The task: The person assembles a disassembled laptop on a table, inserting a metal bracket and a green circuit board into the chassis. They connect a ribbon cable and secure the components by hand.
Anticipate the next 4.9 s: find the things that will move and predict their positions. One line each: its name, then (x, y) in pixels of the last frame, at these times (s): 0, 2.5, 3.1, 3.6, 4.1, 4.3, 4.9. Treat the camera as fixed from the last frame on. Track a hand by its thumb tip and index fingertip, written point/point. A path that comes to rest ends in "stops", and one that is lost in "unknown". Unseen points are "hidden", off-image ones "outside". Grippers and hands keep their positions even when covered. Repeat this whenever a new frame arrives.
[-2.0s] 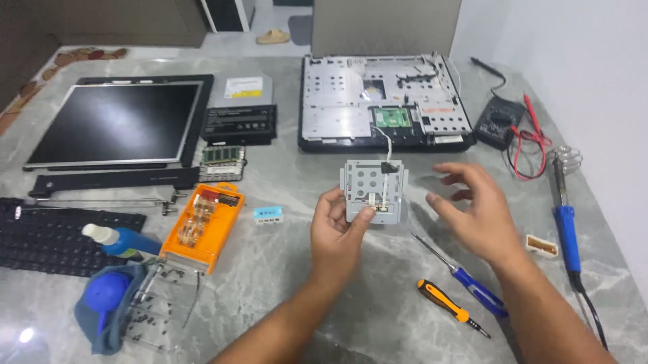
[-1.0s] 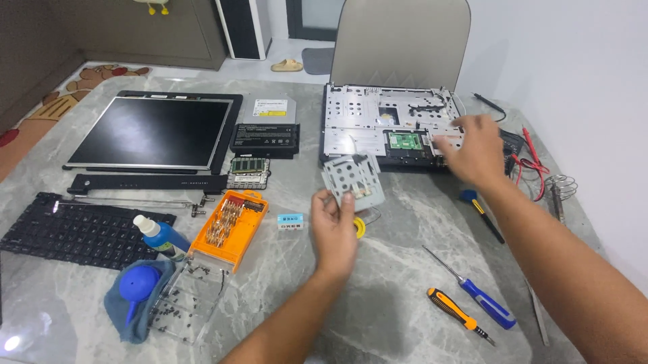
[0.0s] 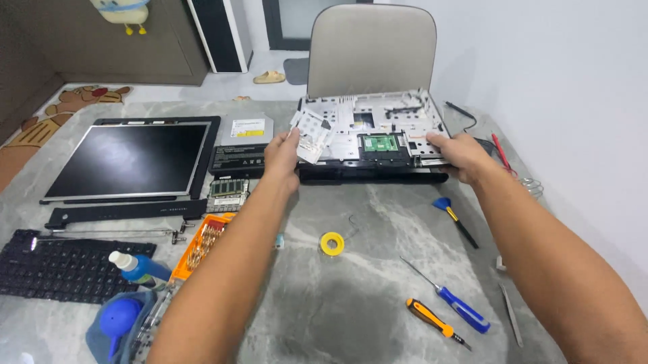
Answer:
small perforated metal bracket: (311, 135) hidden hidden hidden (307, 320) (310, 322) (314, 334)
silver and black laptop top case with green board: (369, 129) (286, 243) (320, 287) (351, 288) (382, 288) stops
blue-handled screwdriver: (452, 300) hidden hidden hidden (440, 124) (456, 148) (448, 161)
orange and black screwdriver: (436, 323) hidden hidden hidden (451, 150) (448, 153) (439, 161)
right hand: (425, 133)/(442, 143) (394, 227)/(392, 220) (400, 199)/(395, 202) (476, 138)/(478, 124) (448, 142)/(454, 145) (441, 148)/(446, 140) (434, 155)/(450, 152)

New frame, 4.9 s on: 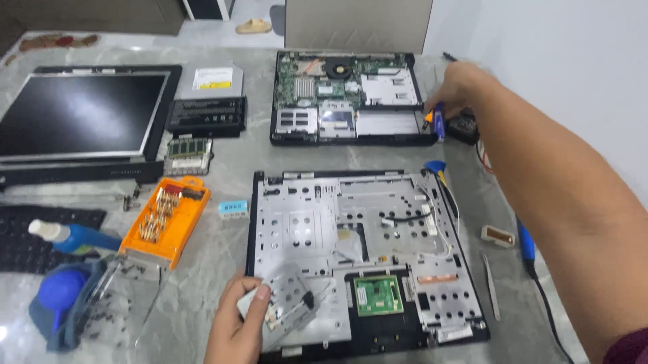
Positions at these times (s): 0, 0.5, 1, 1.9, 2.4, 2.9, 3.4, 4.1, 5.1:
small perforated metal bracket: (277, 306) (297, 302) (337, 293) (389, 306) (385, 303) stops
blue-handled screwdriver: (438, 119) (437, 129) (453, 187) stops
orange and black screwdriver: (428, 118) (427, 125) (433, 180) hidden hidden hidden hidden hidden hidden
yellow solder wire spool: hidden (442, 118) (453, 173) hidden hidden hidden hidden hidden hidden
left hand: (261, 281)/(267, 296) (276, 298)/(284, 293) (320, 313)/(317, 298) (391, 358)/(360, 268) (385, 353)/(362, 273) (390, 350)/(369, 272) (379, 345)/(369, 272) (371, 344)/(357, 283) (377, 344)/(363, 271)
right hand: (424, 112)/(441, 109) (430, 103)/(447, 101) outside/(379, 300) (407, 349)/(408, 296) (414, 345)/(420, 280) (414, 346)/(408, 281) (414, 342)/(409, 276) (417, 338)/(411, 277) (413, 343)/(405, 271)

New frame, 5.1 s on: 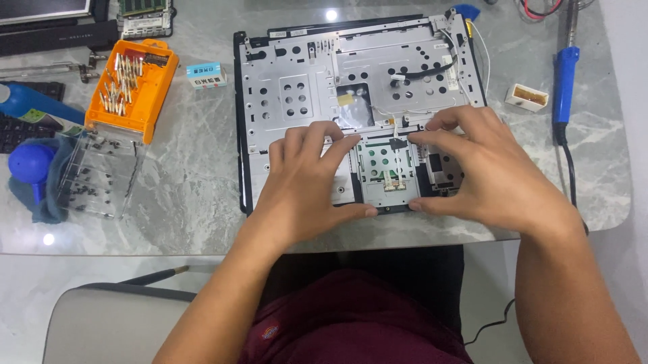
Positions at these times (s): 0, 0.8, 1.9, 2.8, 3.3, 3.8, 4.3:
right hand: (414, 212)/(410, 138) (399, 192)/(399, 178) (396, 192)/(394, 180) stops

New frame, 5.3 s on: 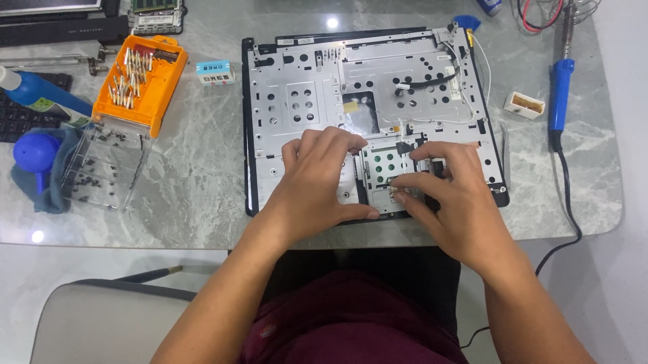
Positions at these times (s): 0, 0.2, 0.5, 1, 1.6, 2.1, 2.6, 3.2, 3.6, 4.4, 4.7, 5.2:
small perforated metal bracket: (389, 175) (389, 174) (390, 174) (390, 174) (390, 174) (390, 174) (390, 174) (393, 176) (392, 178) (415, 197) (394, 230) (410, 253)
short white ribbon cable: hidden hidden hidden hidden hidden hidden hidden hidden hidden hidden (402, 209) (412, 224)
left hand: (377, 219)/(364, 152) (377, 219)/(363, 154) (377, 219)/(363, 153) (376, 220)/(363, 154) (377, 219)/(363, 154) (377, 219)/(363, 155) (377, 219)/(363, 154) (379, 217)/(367, 151) (379, 218)/(363, 148) (395, 196)/(392, 182) (394, 216)/(392, 200) (399, 211)/(401, 214)
right hand: (398, 194)/(395, 186) (399, 195)/(393, 187) (398, 195)/(397, 185) (399, 195)/(395, 187) (400, 194)/(396, 186) (400, 196)/(396, 186) (399, 194)/(395, 186) (400, 195)/(399, 178) (404, 212)/(409, 174) (435, 206)/(465, 201) (436, 228)/(442, 234) (431, 241)/(435, 215)

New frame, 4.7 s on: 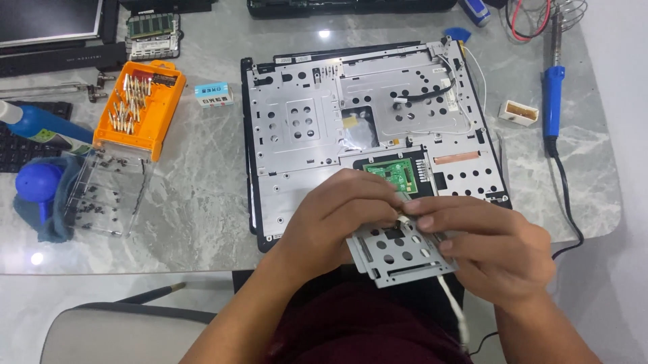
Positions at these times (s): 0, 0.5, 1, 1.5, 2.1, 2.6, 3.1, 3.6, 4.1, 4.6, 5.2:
small perforated metal bracket: (400, 246) (417, 269) (431, 218) (434, 216) (400, 269) (397, 278) (395, 314) (334, 215) (340, 107) (346, 123) (353, 121)
short white ribbon cable: (406, 224) (417, 240) (419, 231) (419, 226) (420, 201) (407, 221) (411, 249) (417, 199) (411, 168) (410, 165) (411, 161)
left hand: (398, 232)/(396, 216) (404, 228)/(407, 231) (404, 244)/(357, 175) (386, 211)/(400, 192) (392, 217)/(392, 195) (398, 224)/(396, 224) (399, 251)/(397, 260) (330, 146)/(340, 157) (330, 93)/(337, 75) (349, 135)/(348, 109) (389, 181)/(392, 157)
right hand: (441, 242)/(448, 248) (437, 255)/(440, 229) (441, 238)/(429, 226) (438, 221)/(431, 198) (428, 196)/(429, 204) (413, 222)/(415, 222) (417, 245)/(422, 253) (424, 203)/(425, 204) (421, 170)/(419, 170) (412, 176)/(415, 169) (412, 162)/(417, 166)

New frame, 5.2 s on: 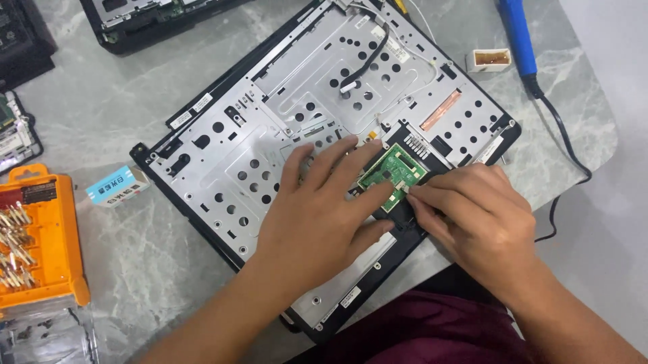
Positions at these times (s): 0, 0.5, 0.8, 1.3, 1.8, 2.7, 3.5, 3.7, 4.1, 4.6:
left hand: (389, 220)/(383, 193) (391, 218)/(385, 192) (391, 217)/(385, 191) (391, 219)/(388, 190) (390, 220)/(388, 190) (393, 222)/(392, 190) (392, 221)/(399, 193) (391, 222)/(399, 192) (391, 222)/(393, 189) (391, 220)/(399, 190)
right hand: (408, 189)/(416, 195) (408, 195)/(415, 196) (407, 196)/(414, 197) (409, 197)/(412, 194) (412, 194)/(406, 191) (422, 219)/(414, 186) (419, 207)/(421, 190) (431, 206)/(417, 186) (427, 207)/(420, 194) (421, 207)/(416, 189)

